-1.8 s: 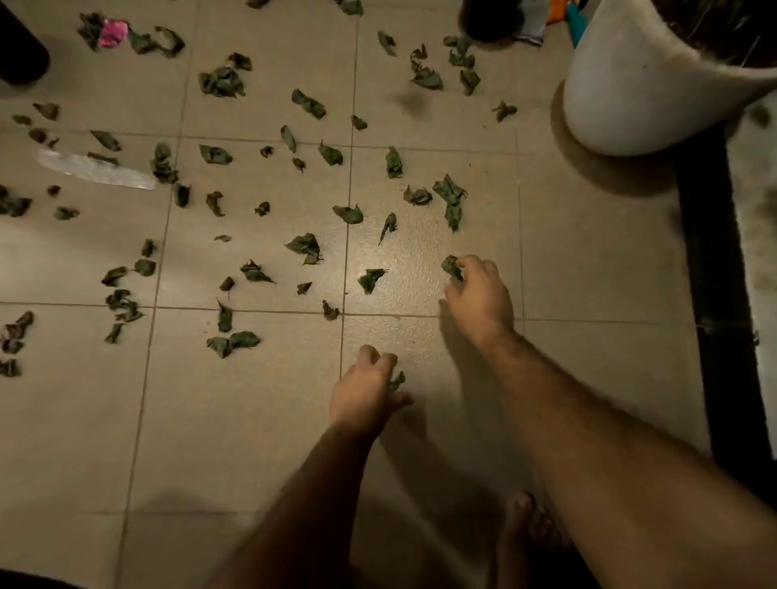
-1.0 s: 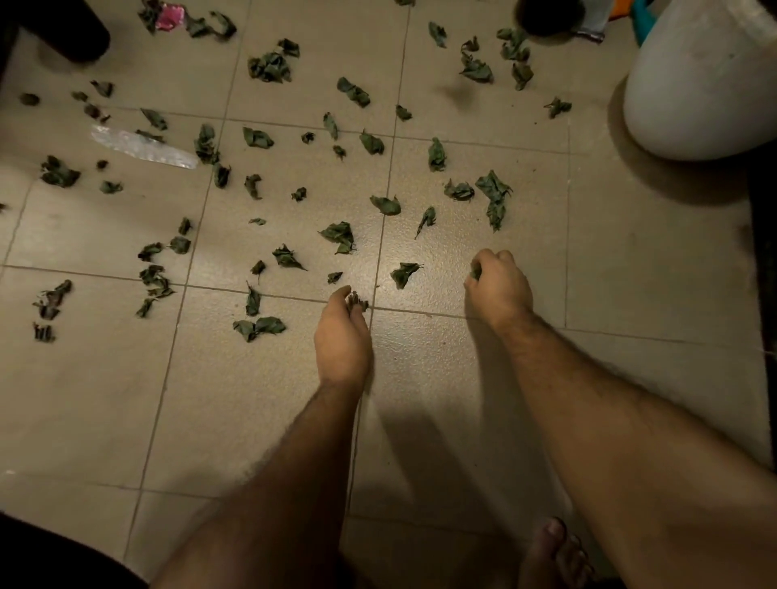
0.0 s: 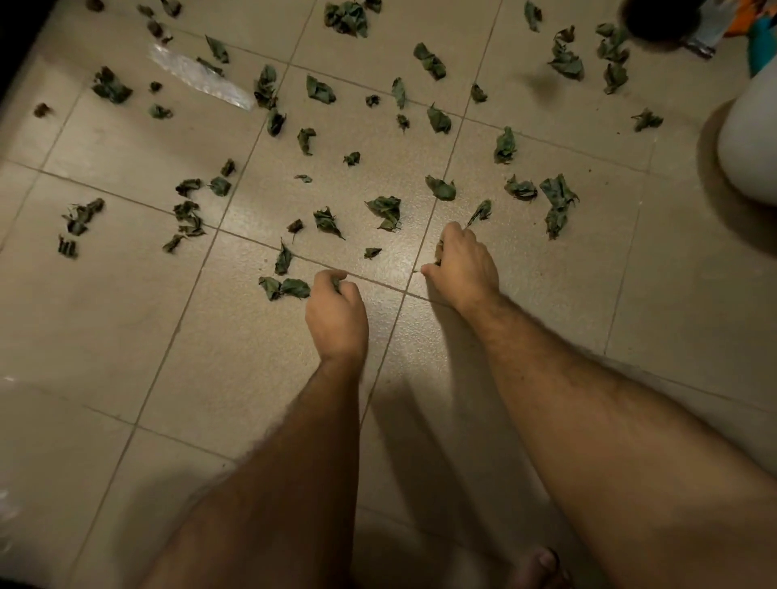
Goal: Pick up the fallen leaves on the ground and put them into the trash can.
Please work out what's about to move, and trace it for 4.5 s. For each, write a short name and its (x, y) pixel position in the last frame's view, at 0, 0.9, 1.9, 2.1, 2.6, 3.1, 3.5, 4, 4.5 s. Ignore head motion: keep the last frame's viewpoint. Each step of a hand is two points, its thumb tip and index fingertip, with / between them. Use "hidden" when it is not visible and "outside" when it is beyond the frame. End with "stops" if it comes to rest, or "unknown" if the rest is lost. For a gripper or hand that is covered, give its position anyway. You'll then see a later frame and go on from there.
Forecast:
bunch of dry green leaves: (336, 283) (249, 294) (271, 255) (276, 257) (278, 227) (256, 251) (319, 203) (387, 211) (378, 214)
bunch of dry green leaves: (441, 250) (362, 244) (348, 241) (362, 240) (325, 229) (374, 248) (464, 206) (473, 181) (447, 190)
left hand: (340, 282)/(341, 274) (253, 277)/(241, 281) (279, 246)/(268, 245) (281, 255)/(276, 258) (292, 219)/(274, 202) (257, 241)/(261, 239) (331, 201)/(336, 190) (392, 214)/(382, 202) (368, 205)/(378, 190)
right hand: (427, 263)/(445, 241) (341, 240)/(351, 257) (340, 222)/(336, 231) (350, 228)/(344, 227) (322, 234)/(330, 226) (361, 236)/(367, 232) (458, 184)/(452, 188) (456, 182)/(458, 174) (431, 193)/(434, 197)

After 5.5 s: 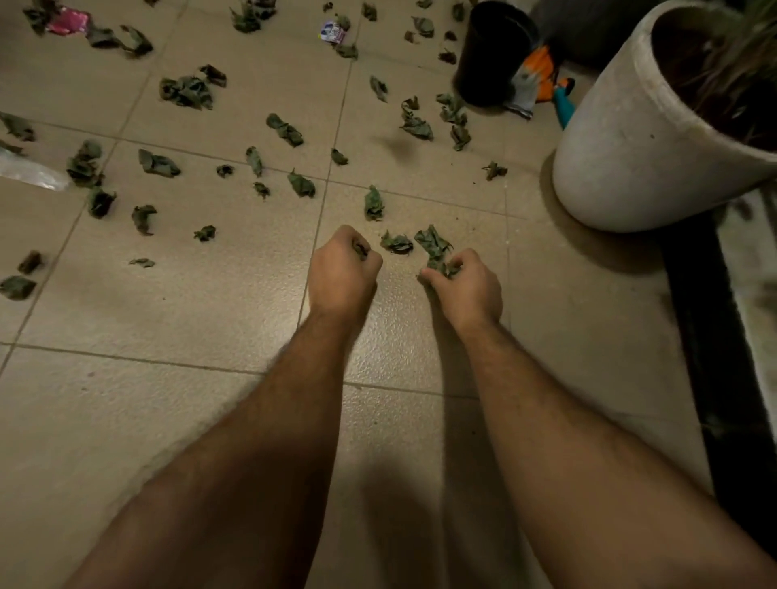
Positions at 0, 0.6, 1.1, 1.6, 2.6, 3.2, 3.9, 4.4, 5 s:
bunch of dry green leaves: (361, 249) (399, 249) (354, 234) (412, 247) (336, 270) (230, 108) hidden hidden hidden
bunch of dry green leaves: (450, 268) (474, 282) (448, 271) (485, 267) (417, 237) (369, 98) hidden hidden hidden
left hand: (368, 250)/(362, 246) (404, 255)/(396, 235) (360, 238)/(369, 220) (423, 251)/(409, 235) (332, 231)/(341, 249) (119, 19)/(241, 94) unknown
right hand: (425, 265)/(449, 266) (461, 284)/(460, 266) (433, 270)/(443, 271) (467, 273)/(469, 249) (402, 244)/(403, 242) (371, 54)/(353, 86) unknown

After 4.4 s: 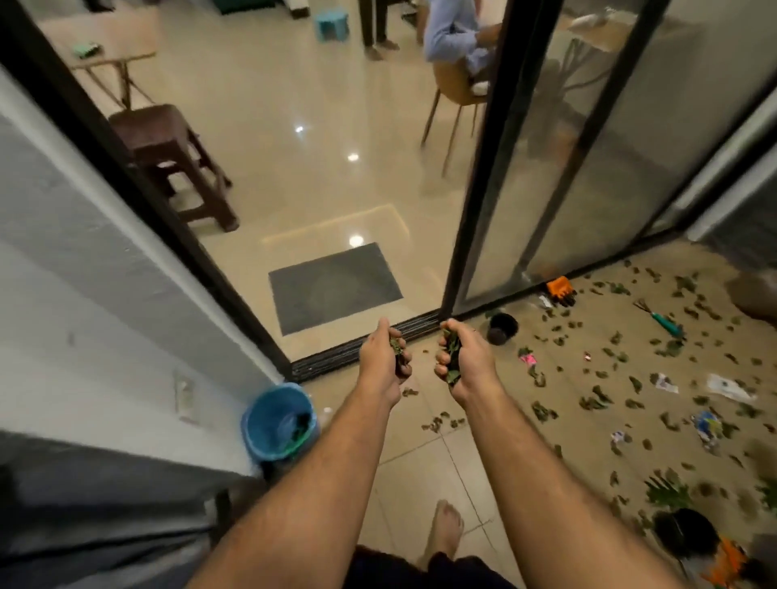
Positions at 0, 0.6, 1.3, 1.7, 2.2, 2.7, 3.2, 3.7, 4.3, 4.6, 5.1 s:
bunch of dry green leaves: (398, 356) (252, 356) (242, 384) (265, 413) (275, 414) (271, 391) hidden hidden hidden hidden hidden
bunch of dry green leaves: (452, 356) (304, 332) (275, 362) (284, 399) (281, 404) (280, 386) hidden hidden hidden hidden hidden
handful of curled green leaves: hidden hidden hidden hidden hidden hidden hidden hidden (566, 511) (566, 511) (582, 510)
left hand: (386, 320)/(399, 336) (241, 336)/(255, 343) (236, 368)/(249, 375) (256, 397)/(268, 406) (246, 407)/(259, 419) (290, 378)/(292, 387) (412, 391)/(411, 391) (525, 423)/(519, 422) (578, 469)/(573, 462) (579, 516)/(580, 502) (563, 519)/(567, 518)
right hand: (446, 325)/(444, 329) (296, 312)/(294, 318) (273, 348)/(271, 355) (283, 387)/(282, 394) (292, 384)/(287, 405) (319, 373)/(317, 389) (447, 412)/(451, 417) (544, 448)/(547, 451) (591, 507)/(600, 516) (606, 534)/(617, 541) (629, 556)/(638, 566)

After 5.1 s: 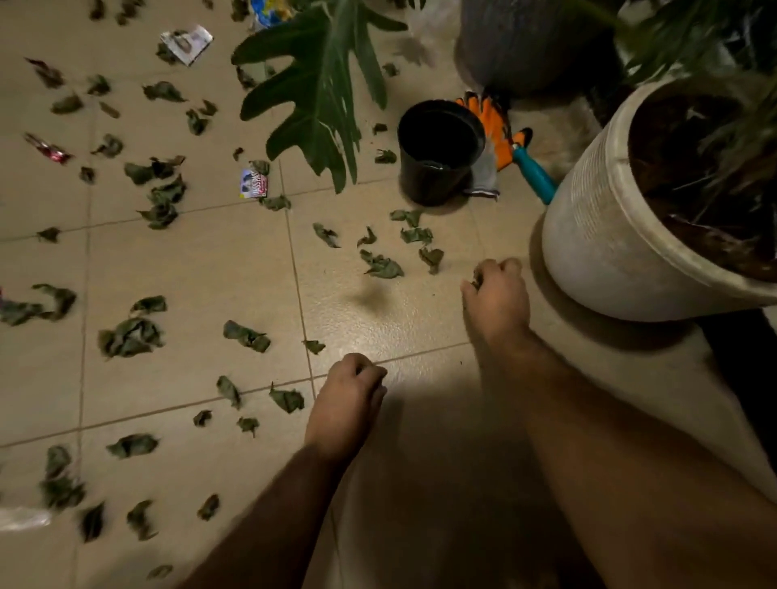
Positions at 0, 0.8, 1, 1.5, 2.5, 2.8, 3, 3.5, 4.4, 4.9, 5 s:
handful of curled green leaves: (371, 342) (382, 281) (362, 283) (311, 268) (335, 245) (340, 223) (374, 241) (345, 243) (296, 269) (225, 328) (210, 330)
handful of curled green leaves: (475, 282) (432, 254) (424, 263) (399, 272) (391, 290) (426, 269) (439, 268) (412, 238) (397, 228) (324, 308) (313, 327)
left hand: (381, 388)/(383, 374) (385, 283)/(377, 272) (365, 281)/(360, 281) (312, 272)/(325, 256) (335, 239)/(328, 240) (342, 226)/(346, 203) (378, 242)/(376, 223) (344, 245)/(349, 233) (315, 245)/(310, 254) (205, 301)/(218, 298) (188, 307)/(199, 310)
right hand: (466, 281)/(481, 271) (428, 256)/(445, 248) (410, 262)/(426, 258) (398, 265)/(384, 265) (385, 300)/(391, 301) (430, 266)/(418, 249) (442, 251)/(432, 253) (401, 238)/(419, 239) (390, 233)/(396, 239) (310, 314)/(311, 321) (294, 340)/(313, 340)

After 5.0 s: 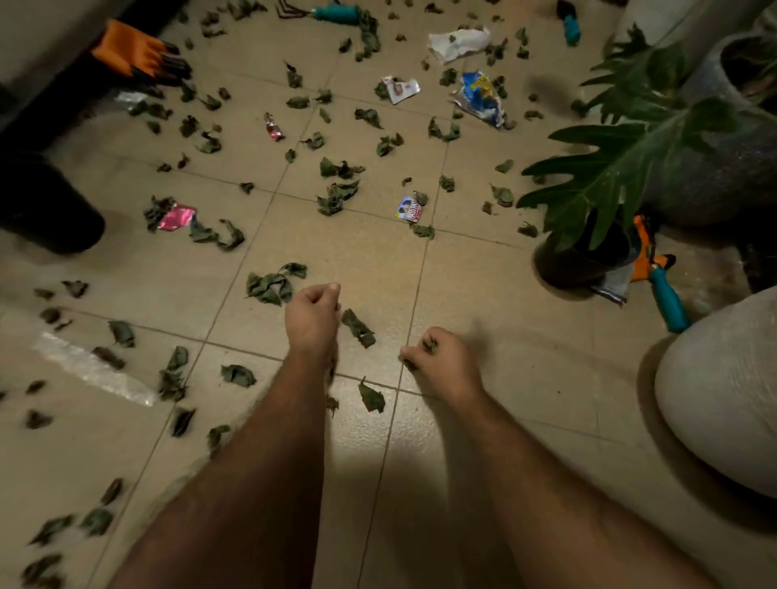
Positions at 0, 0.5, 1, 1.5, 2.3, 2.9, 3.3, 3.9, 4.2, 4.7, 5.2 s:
handful of curled green leaves: (335, 311) (362, 330) (293, 331) (256, 376) (283, 382) (328, 402) (254, 409) (195, 509) (200, 506) (126, 481) (176, 412)
handful of curled green leaves: (427, 346) (426, 349) (380, 382) (371, 345) (359, 340) (358, 359) (327, 364) (270, 420) (236, 418) (230, 415) (246, 360)
left hand: (334, 285)/(336, 291) (375, 343)/(354, 315) (303, 329)/(304, 332) (273, 366)/(274, 372) (288, 386)/(286, 387) (342, 402)/(325, 388) (257, 407)/(259, 391) (217, 497)/(188, 484) (207, 497)/(206, 500) (138, 475)/(134, 463) (192, 405)/(171, 408)
right hand: (401, 350)/(419, 358) (411, 356)/(418, 359) (352, 396)/(376, 389) (361, 351)/(358, 341) (339, 343)/(342, 349) (350, 343)/(356, 343) (313, 379)/(304, 379) (250, 435)/(262, 437) (224, 433)/(216, 417) (219, 432)/(223, 431) (218, 371)/(238, 354)

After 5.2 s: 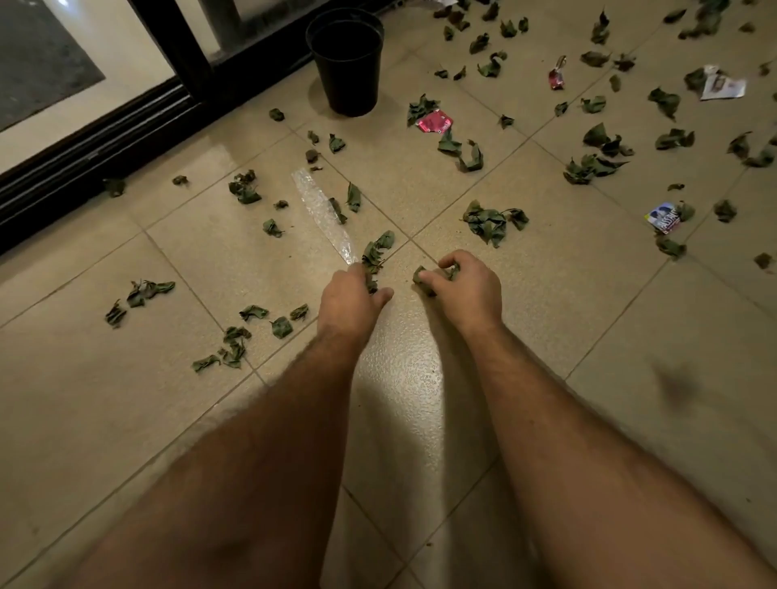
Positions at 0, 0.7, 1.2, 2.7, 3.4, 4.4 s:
handful of curled green leaves: (370, 282) (260, 300) (192, 361) (203, 358) (205, 359) (108, 313)
handful of curled green leaves: (447, 272) (373, 277) (306, 309) (291, 313) (261, 306) (192, 278)
left hand: (386, 284)/(367, 276) (269, 283)/(270, 289) (215, 345)/(197, 341) (203, 359)/(201, 337) (205, 356)/(209, 361) (127, 312)/(110, 299)
right hand: (423, 268)/(441, 263) (359, 293)/(360, 282) (297, 320)/(300, 312) (277, 325)/(279, 325) (245, 317)/(257, 313) (183, 296)/(177, 290)

